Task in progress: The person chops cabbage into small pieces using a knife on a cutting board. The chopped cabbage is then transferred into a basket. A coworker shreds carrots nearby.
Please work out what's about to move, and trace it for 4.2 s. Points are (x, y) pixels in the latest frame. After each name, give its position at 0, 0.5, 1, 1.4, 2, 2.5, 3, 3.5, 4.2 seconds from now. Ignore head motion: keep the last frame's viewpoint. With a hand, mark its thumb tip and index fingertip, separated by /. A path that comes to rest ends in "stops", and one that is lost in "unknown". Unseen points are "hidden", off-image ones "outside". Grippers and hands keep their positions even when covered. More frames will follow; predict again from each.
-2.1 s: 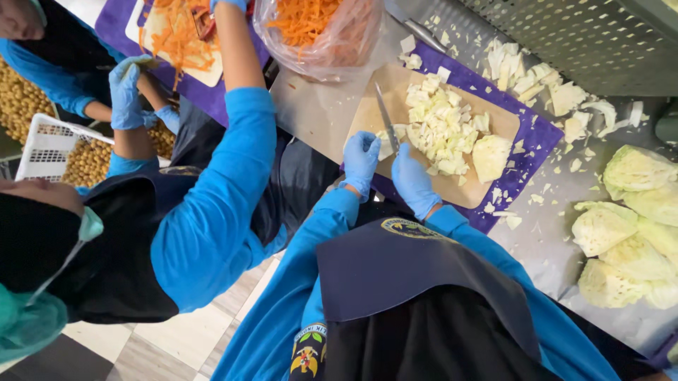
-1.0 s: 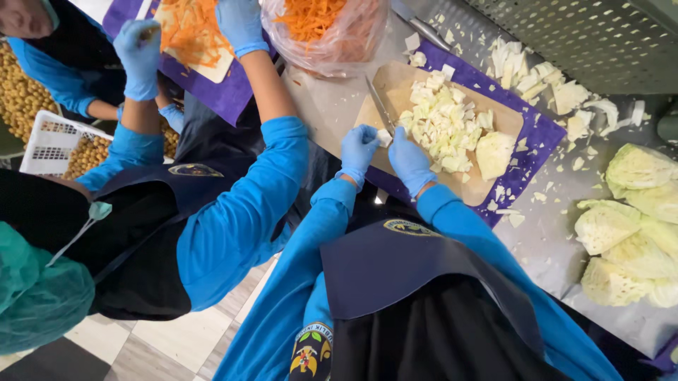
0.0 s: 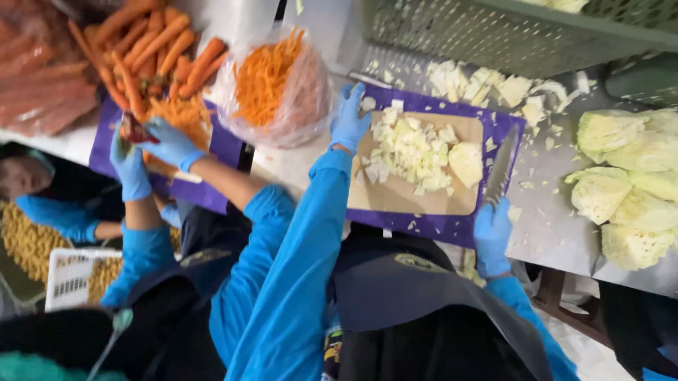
kitchen knife: (500, 173) (524, 202) (522, 194) (483, 127) (527, 153) (546, 170) (538, 149) (386, 182) (362, 156)
tan cutting board: (415, 163) (415, 163) (415, 163) (415, 163) (391, 161) (399, 157) stops
cabbage wedge: (466, 163) (466, 163) (466, 163) (458, 156) (482, 173) (500, 184) (498, 168) (490, 165) (490, 165)
cabbage leaf piece: hidden hidden hidden hidden (476, 133) (476, 133) (475, 154) (316, 181) (357, 175)
left hand: (367, 113)/(361, 91) (381, 137)/(381, 122) (414, 124)/(414, 110) (362, 126)/(350, 112) (330, 141)/(327, 137) (433, 131)/(440, 109) (464, 141)/(468, 134) (311, 190)/(307, 192) (350, 182)/(342, 181)
right hand: (485, 205)/(487, 200) (505, 229)/(505, 229) (492, 209)/(506, 208) (457, 161)/(482, 142) (486, 173)/(503, 162) (505, 185)/(518, 174) (493, 173)/(521, 168) (411, 207)/(411, 198) (382, 187)/(385, 177)

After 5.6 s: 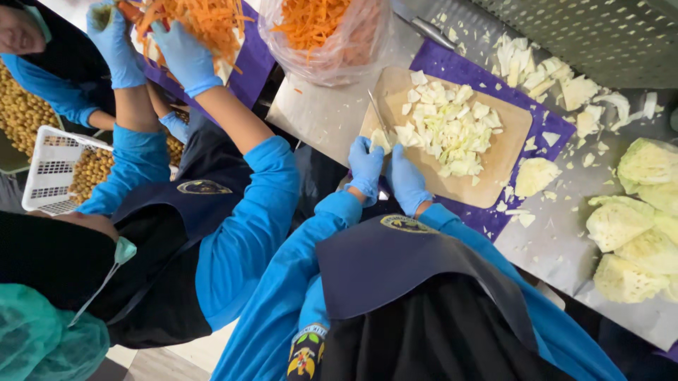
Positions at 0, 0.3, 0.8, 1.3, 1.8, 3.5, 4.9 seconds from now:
kitchen knife: (381, 123) (399, 117) (394, 115) (389, 125) (405, 120) outside (552, 274)
tan cutting board: (445, 137) (445, 137) (445, 137) (445, 137) (445, 137) outside (448, 153)
left hand: (379, 150)/(373, 150) (372, 149)/(369, 139) (373, 148)/(371, 147) (378, 148)/(372, 146) (369, 151)/(357, 142) outside (515, 208)/(562, 207)
right hand: (393, 164)/(398, 154) (405, 155)/(409, 149) (397, 151)/(403, 144) (396, 160)/(401, 155) (412, 153)/(414, 150) outside (525, 291)/(520, 288)

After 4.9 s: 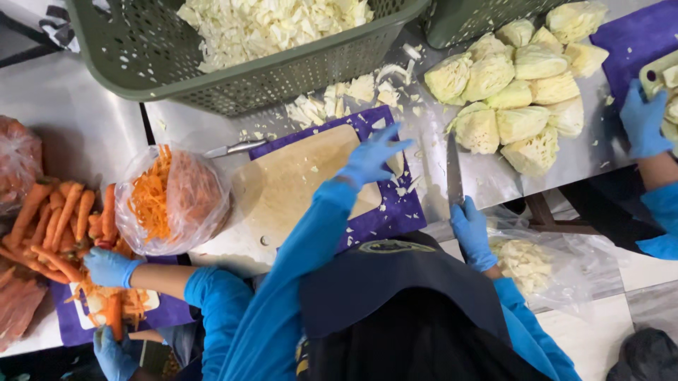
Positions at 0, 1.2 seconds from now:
kitchen knife: (454, 178) (315, 178)
cabbage wedge: (394, 161) (313, 190)
left hand: (385, 169)/(401, 141) (314, 198)/(301, 186)
right hand: (453, 206)/(453, 206) (339, 201)/(343, 193)

